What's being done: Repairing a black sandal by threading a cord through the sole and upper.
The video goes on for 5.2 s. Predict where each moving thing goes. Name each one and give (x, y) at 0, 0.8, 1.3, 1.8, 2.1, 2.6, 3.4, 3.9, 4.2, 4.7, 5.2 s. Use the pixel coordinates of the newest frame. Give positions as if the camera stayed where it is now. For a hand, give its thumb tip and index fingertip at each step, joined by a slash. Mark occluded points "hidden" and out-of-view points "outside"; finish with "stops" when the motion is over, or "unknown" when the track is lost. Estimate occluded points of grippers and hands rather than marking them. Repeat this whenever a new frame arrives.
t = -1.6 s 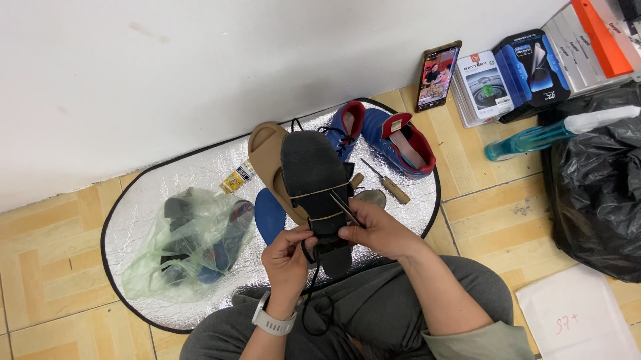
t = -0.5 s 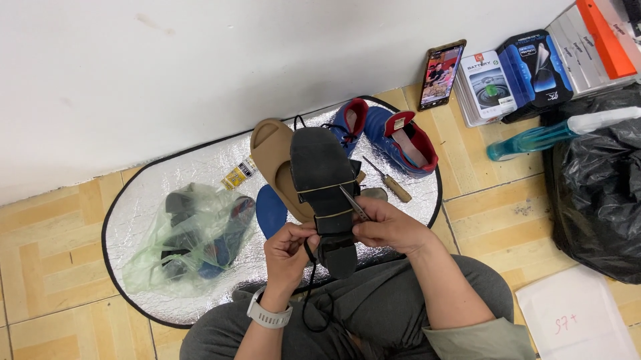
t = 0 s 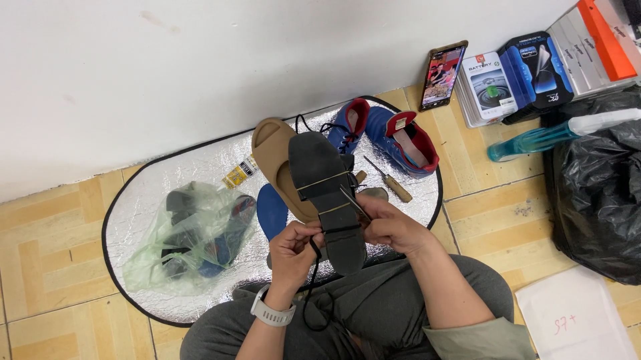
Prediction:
black sandal: (329, 198) (331, 192) (339, 186) (338, 191) (330, 197) (331, 194) (333, 190) (334, 192) (335, 193) (329, 189) (319, 193)
metal tweezers: (356, 205) (361, 204) (366, 198) (366, 204) (359, 209) (360, 207) (360, 204) (357, 209) (359, 210) (352, 206) (344, 210)
left hand: (320, 234)/(319, 232) (325, 232)/(326, 228) (328, 255)/(333, 251) (317, 236)/(321, 229) (323, 236)/(322, 229) (323, 238)/(326, 239) (320, 230)/(323, 242) (317, 240)/(320, 229) (310, 237)/(320, 218) (307, 231)/(315, 224) (310, 231)/(317, 224)
right hand: (369, 234)/(339, 204) (345, 228)/(339, 207) (350, 225)/(346, 205) (346, 229)/(345, 209) (344, 232)/(339, 213) (344, 230)/(339, 208) (338, 227)/(338, 207) (340, 235)/(330, 212) (341, 233)/(337, 211) (335, 226)/(330, 208) (328, 230)/(326, 217)

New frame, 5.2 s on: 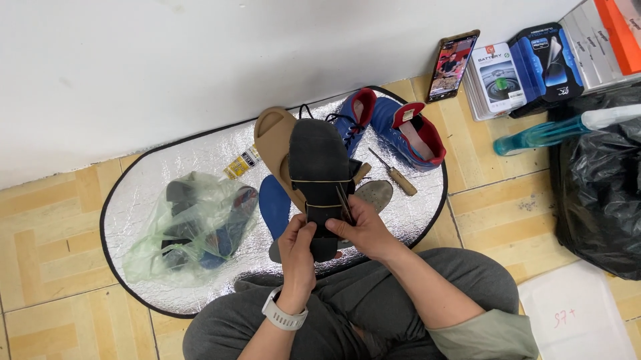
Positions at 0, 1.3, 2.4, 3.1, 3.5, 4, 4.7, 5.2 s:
black sandal: (320, 186) (319, 183) (348, 180) (356, 176) (332, 189) (314, 197) (342, 169) (346, 175)
metal tweezers: (346, 204) (357, 196) (377, 198) (383, 194) (376, 199) (369, 204) (378, 191) (380, 193)
black cord: hidden hidden (301, 256) (301, 232) (304, 246) (306, 241) (315, 242) hidden
left hand: (311, 225)/(318, 218) (309, 228)/(315, 216) (316, 249)/(313, 255) (315, 256)/(312, 257) (324, 237)/(317, 229) (323, 240)/(321, 238) (314, 224)/(311, 234) (323, 235)/(324, 207)
right hand: (330, 224)/(327, 210) (333, 210)/(340, 188) (354, 209)/(356, 206) (356, 206)/(354, 198) (343, 215)/(340, 205) (339, 217)/(337, 211) (353, 200)/(357, 204) (354, 204)/(349, 197)

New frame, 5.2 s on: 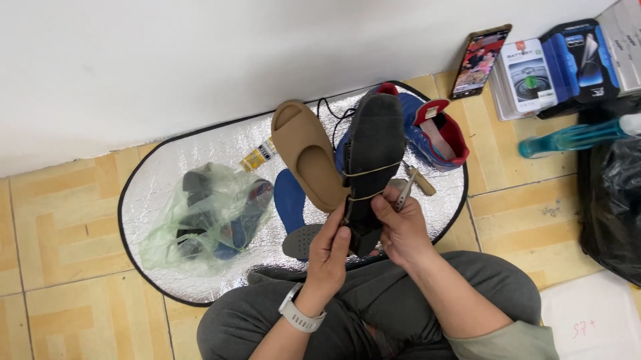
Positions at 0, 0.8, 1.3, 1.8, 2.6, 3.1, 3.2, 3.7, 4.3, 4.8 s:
black sandal: (372, 171) (353, 165) (361, 167) (375, 173) (381, 174) (381, 171) (383, 175) (383, 175) (385, 171) (384, 169)
metal tweezers: (406, 191) (360, 222) (371, 223) (353, 235) (359, 233) (363, 240) (365, 240) (378, 235) (375, 227) (386, 208)
left hand: (345, 232)/(347, 203) (327, 228)/(328, 203) (329, 229)/(331, 204) (342, 226)/(345, 204) (350, 227)/(351, 202) (348, 228)/(349, 202) (348, 228)/(352, 202) (342, 228)/(343, 214) (336, 230)/(340, 226) (343, 231)/(341, 228)
right hand: (378, 201)/(373, 194) (378, 236)/(366, 218) (372, 236)/(369, 218) (375, 228)/(358, 215) (372, 228)/(362, 217) (368, 219)/(362, 212) (368, 220)/(363, 212) (361, 221)/(359, 219) (362, 224)/(357, 217) (369, 218)/(363, 209)

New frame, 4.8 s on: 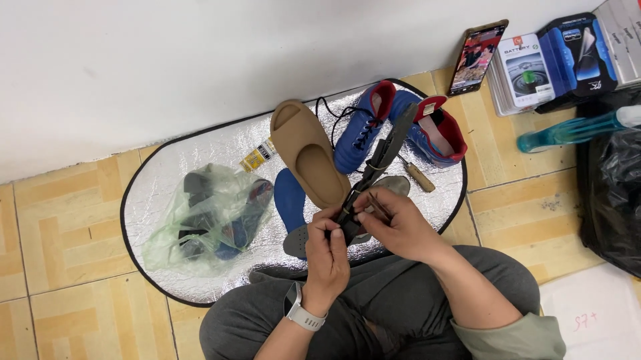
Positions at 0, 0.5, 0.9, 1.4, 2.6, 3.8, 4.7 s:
black sandal: (377, 169) (391, 176) (386, 171) (366, 193) (380, 190) (359, 190) (366, 202)
metal tweezers: (380, 208) (374, 208) (379, 205) (376, 212) (354, 249) (368, 238) (359, 250)
black cord: hidden hidden hidden hidden (352, 224) (337, 242) (340, 254)
left hand: (338, 231)/(336, 228) (350, 234)/(346, 229) (348, 232)/(344, 227) (361, 243)/(356, 205) (359, 237)/(358, 214) (345, 240)/(339, 214) (347, 252)/(339, 215)
right hand: (363, 218)/(357, 209) (365, 229)/(366, 224) (363, 223)/(364, 224) (366, 238)/(369, 239) (363, 249)/(372, 240) (374, 251)/(371, 230) (384, 259)/(375, 249)

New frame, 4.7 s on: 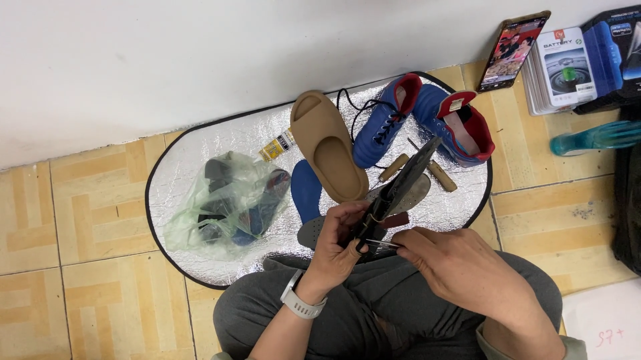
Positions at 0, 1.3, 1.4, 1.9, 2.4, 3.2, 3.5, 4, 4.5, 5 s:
black sandal: (393, 196) (367, 170) (367, 172) (385, 184) (393, 182) (391, 183) (399, 184) (392, 187) stops
metal tweezers: (383, 244) (368, 212) (365, 212) (387, 226) (374, 234) (376, 227) (372, 234) (382, 224) (382, 230) (441, 202)
black cord: (363, 246) (356, 219) (356, 219) (362, 228) (370, 214) (370, 230) (375, 215) (371, 232) (386, 219) (417, 212)
left hand: (370, 245)/(364, 207) (351, 213)/(353, 192) (354, 214)/(353, 192) (364, 224)/(365, 191) (371, 222)/(370, 195) (371, 223)/(369, 195) (374, 221)/(375, 197) (370, 226)/(370, 200) (376, 229)/(373, 199) (375, 224)/(372, 196)
right hand: (407, 255)/(399, 245) (391, 214)/(384, 210) (390, 213)/(383, 211) (386, 235)/(374, 214) (379, 221)/(377, 217) (389, 219)/(377, 220) (393, 210)/(380, 204) (384, 226)/(379, 225) (400, 216)/(399, 223) (461, 180)/(450, 169)

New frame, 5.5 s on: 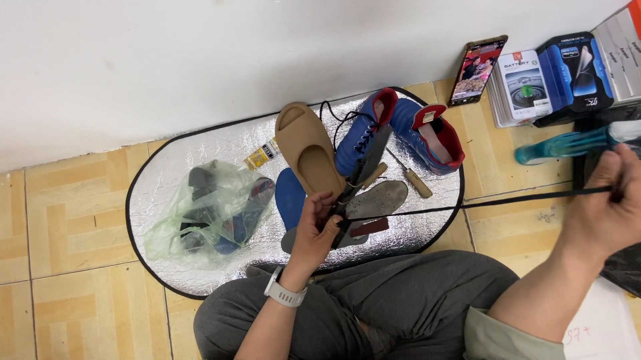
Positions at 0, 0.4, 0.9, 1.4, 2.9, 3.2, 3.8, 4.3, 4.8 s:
black sandal: (356, 182) (319, 171) (346, 178) (356, 178) (368, 182) (365, 180) (358, 175) (348, 173) (360, 181)
metal tweezers: (393, 202) (380, 203) (364, 205) (365, 200) (365, 204) (366, 205) (340, 218) (377, 239) (365, 221)
black cord: (476, 205) (425, 210) (426, 211) (435, 206) (435, 207) (437, 208) (427, 207) (414, 225) hidden
left hand: (341, 219)/(332, 194) (316, 207)/(307, 192) (335, 209)/(326, 190) (346, 209)/(337, 194) (352, 215)/(349, 209) (346, 212)/(346, 208) (342, 209)/(341, 208) (341, 208)/(338, 206) (344, 219)/(336, 226)
right hand: (615, 157)/(624, 149) (611, 226)/(617, 227) (346, 221)/(339, 205) (351, 220)/(352, 218) (361, 215)/(359, 215) (363, 216)/(357, 217) (343, 223)/(347, 227) (360, 231)/(352, 228) (360, 222)/(352, 227)

